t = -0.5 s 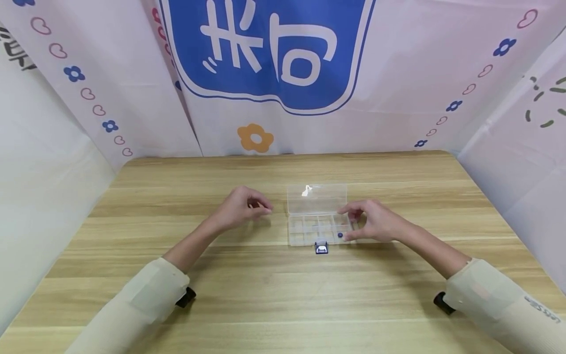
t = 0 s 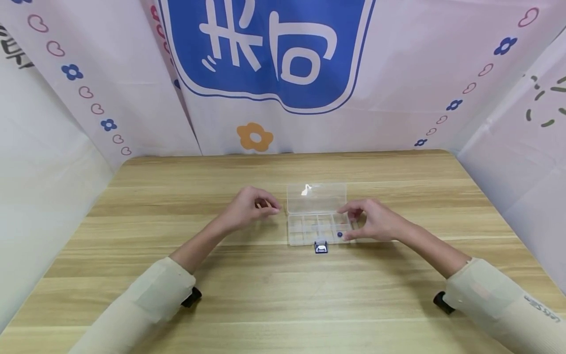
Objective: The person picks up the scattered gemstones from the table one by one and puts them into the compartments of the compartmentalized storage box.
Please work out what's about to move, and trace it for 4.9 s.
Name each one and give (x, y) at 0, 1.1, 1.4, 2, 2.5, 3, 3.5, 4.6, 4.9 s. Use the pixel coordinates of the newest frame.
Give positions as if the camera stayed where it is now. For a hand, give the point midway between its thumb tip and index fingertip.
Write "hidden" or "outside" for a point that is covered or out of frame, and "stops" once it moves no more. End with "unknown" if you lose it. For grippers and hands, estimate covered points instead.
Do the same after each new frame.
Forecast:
pale clear gemstone: (280, 210) (302, 215) (306, 218) (310, 224) (313, 227) (315, 231) hidden (315, 235) (315, 235)
left hand: (271, 212) (294, 216) (297, 219) (302, 224) (304, 229) (305, 230) (304, 230) (272, 221) (261, 213)

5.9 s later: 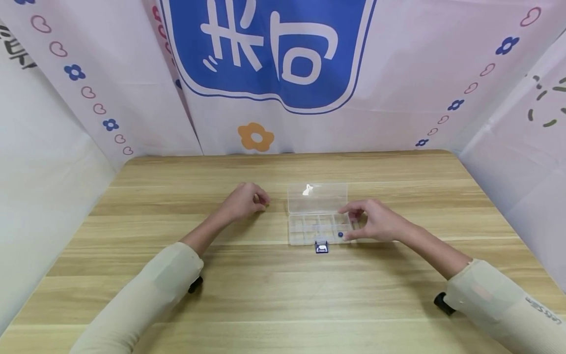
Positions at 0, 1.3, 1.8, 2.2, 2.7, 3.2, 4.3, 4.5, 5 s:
yellow gemstone: (266, 207) (272, 209) (274, 208) (279, 210) (284, 212) (289, 213) (296, 219) stops
left hand: (260, 206) (265, 208) (266, 208) (271, 210) (276, 213) (280, 213) (288, 219) stops

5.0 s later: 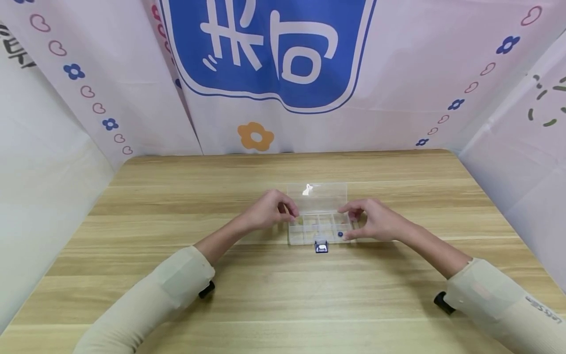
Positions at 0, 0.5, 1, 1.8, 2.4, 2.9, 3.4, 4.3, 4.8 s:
left hand: (288, 220) (277, 213) (261, 208) (249, 209) (247, 211) (247, 211) (249, 210) (255, 210) (257, 211)

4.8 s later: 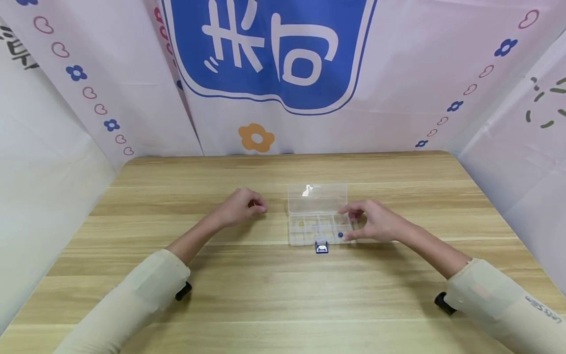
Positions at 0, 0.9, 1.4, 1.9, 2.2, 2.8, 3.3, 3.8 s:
red-orange gemstone: (265, 210) (273, 211) (285, 217) (294, 223) (297, 227) (299, 230) (296, 231) (294, 234)
left hand: (258, 211) (266, 212) (277, 218) (285, 224) (289, 227) (290, 230) (289, 230) (280, 226)

